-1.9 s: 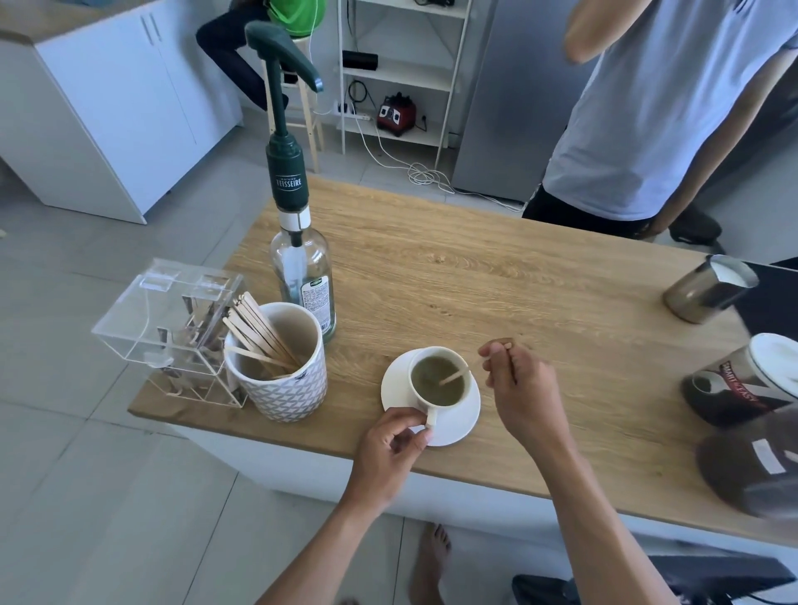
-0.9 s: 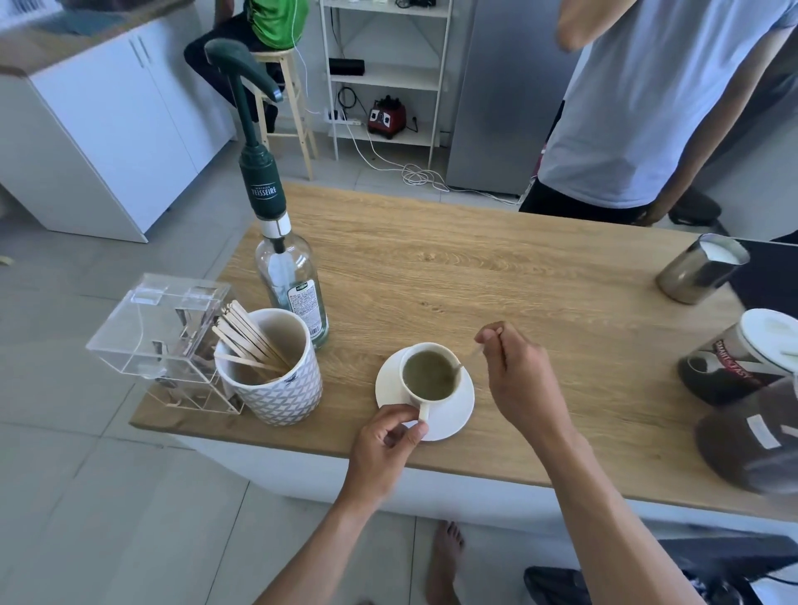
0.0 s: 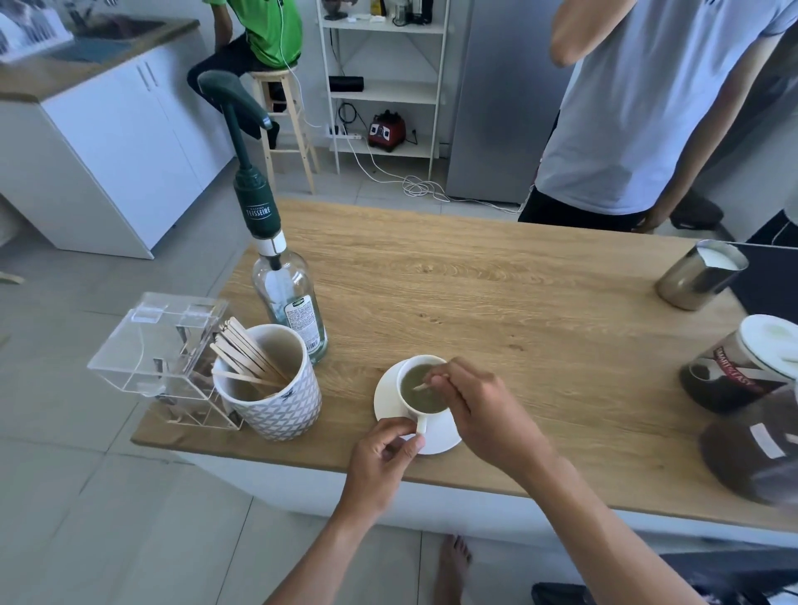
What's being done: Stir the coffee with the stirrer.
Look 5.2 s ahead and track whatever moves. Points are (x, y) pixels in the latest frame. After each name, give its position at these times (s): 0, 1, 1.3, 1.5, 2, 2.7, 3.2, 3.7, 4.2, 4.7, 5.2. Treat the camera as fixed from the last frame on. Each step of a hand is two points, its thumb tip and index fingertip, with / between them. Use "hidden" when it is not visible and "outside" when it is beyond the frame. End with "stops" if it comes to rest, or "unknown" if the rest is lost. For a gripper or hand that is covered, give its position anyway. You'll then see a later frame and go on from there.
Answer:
wooden stirrer: (436, 380) (460, 364) (460, 384) (470, 381) (466, 387) (464, 384) (460, 376) (451, 395) (468, 401) (468, 417) (481, 415)
left hand: (423, 436)/(425, 432) (422, 436)/(424, 431) (421, 436)/(424, 430) (421, 436)/(425, 431) (421, 438)/(425, 430) (422, 438)/(425, 433) (422, 438)/(425, 430) (422, 437)/(426, 430) (422, 437)/(426, 433) (422, 435)/(420, 432) (406, 446)/(404, 439)
right hand: (435, 378)/(429, 385) (478, 355)/(462, 360) (476, 364)/(462, 380) (490, 359)/(477, 375) (489, 367)/(472, 383) (485, 364)/(468, 378) (477, 365)/(462, 370) (469, 378)/(454, 390) (485, 404)/(471, 399) (480, 417)/(465, 408) (507, 427)/(490, 413)

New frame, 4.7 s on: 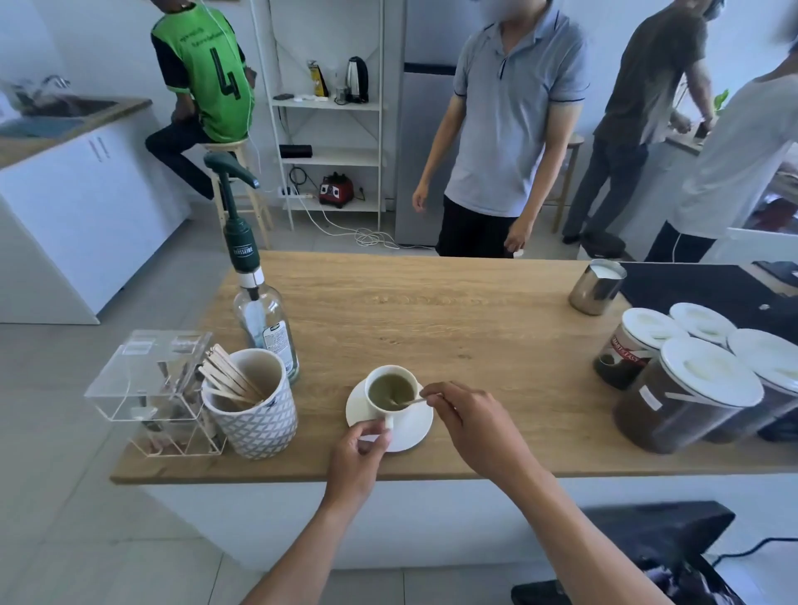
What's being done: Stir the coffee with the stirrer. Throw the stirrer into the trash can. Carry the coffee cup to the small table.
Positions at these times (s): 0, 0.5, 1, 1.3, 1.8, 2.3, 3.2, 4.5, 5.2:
wooden stirrer: (424, 398) (433, 392) (465, 384) (558, 402) outside outside outside hidden hidden
left hand: (389, 430)/(388, 429) (377, 440)/(374, 435) (392, 410)/(398, 420) (476, 399)/(482, 405) (761, 564)/(747, 570) outside outside (495, 436)/(491, 452) (362, 356)/(361, 363)
right hand: (432, 395)/(421, 393) (452, 398)/(439, 391) (504, 396)/(483, 389) (613, 437)/(593, 423) outside outside outside (563, 462)/(588, 487) (450, 361)/(451, 386)

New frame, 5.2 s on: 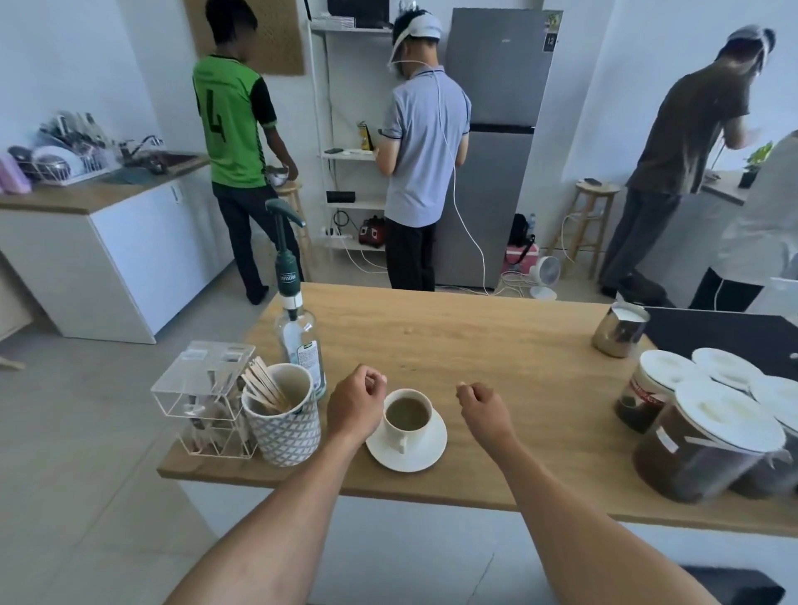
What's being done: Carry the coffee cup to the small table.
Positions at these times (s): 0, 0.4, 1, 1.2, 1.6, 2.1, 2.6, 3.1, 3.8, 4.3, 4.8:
white coffee cup: (408, 418) (408, 418) (408, 418) (408, 418) (406, 416) (410, 415) (442, 422) (496, 449) outside outside hidden
white saucer: (407, 438) (407, 438) (407, 438) (407, 438) (408, 438) (410, 437) (439, 443) (491, 471) outside outside hidden
left hand: (380, 376)/(380, 383) (373, 390)/(361, 403) (377, 390)/(373, 409) (379, 392)/(377, 411) (383, 390)/(385, 415) (388, 392)/(386, 422) (421, 396)/(420, 432) (479, 418)/(462, 444) outside outside unknown
right hand: (461, 386)/(461, 410) (455, 392)/(452, 415) (440, 394)/(428, 420) (434, 390)/(424, 418) (430, 392)/(426, 410) (434, 392)/(429, 417) (472, 402)/(467, 436) (533, 432)/(522, 464) outside outside unknown

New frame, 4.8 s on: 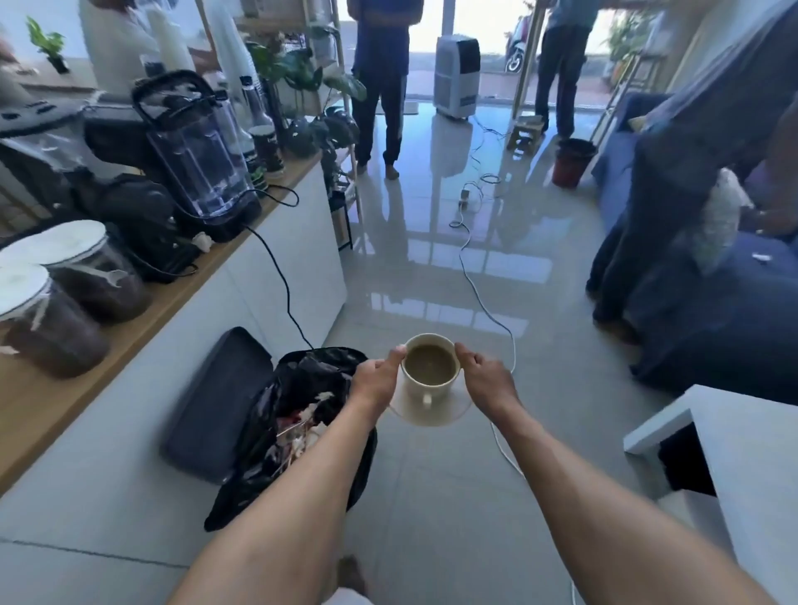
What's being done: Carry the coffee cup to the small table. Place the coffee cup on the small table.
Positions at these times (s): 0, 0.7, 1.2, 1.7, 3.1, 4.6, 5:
white coffee cup: (430, 368) (577, 333) (665, 337) (785, 353) outside outside outside
white saucer: (430, 388) (569, 348) (653, 349) (764, 364) outside outside outside
left hand: (406, 343)/(399, 374) (566, 300)/(546, 325) (662, 304)/(632, 331) (786, 320)/(747, 344) outside outside outside
right hand: (459, 342)/(457, 370) (617, 318)/(600, 349) (714, 329)/(684, 351) outside outside outside outside

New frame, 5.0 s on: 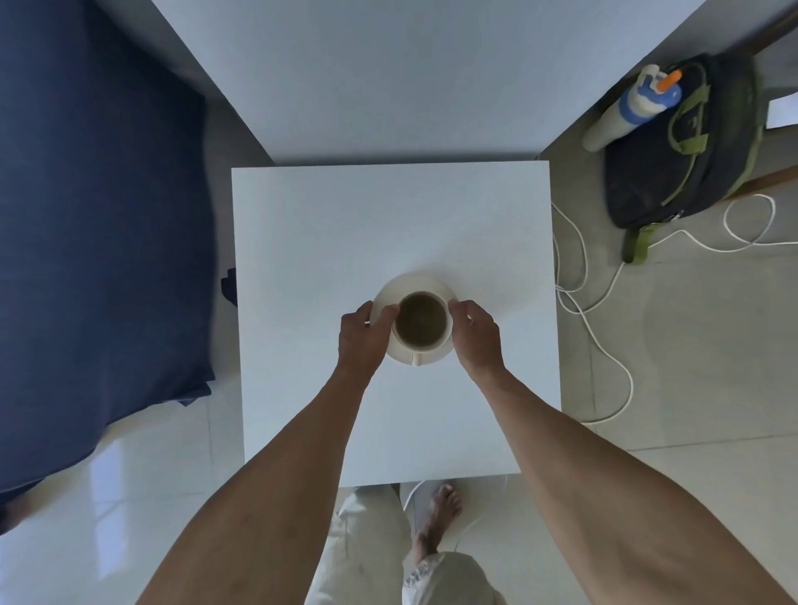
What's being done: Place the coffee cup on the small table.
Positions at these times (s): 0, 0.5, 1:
left hand: (394, 306)/(389, 329) (391, 312)/(377, 336) (389, 311)/(369, 304)

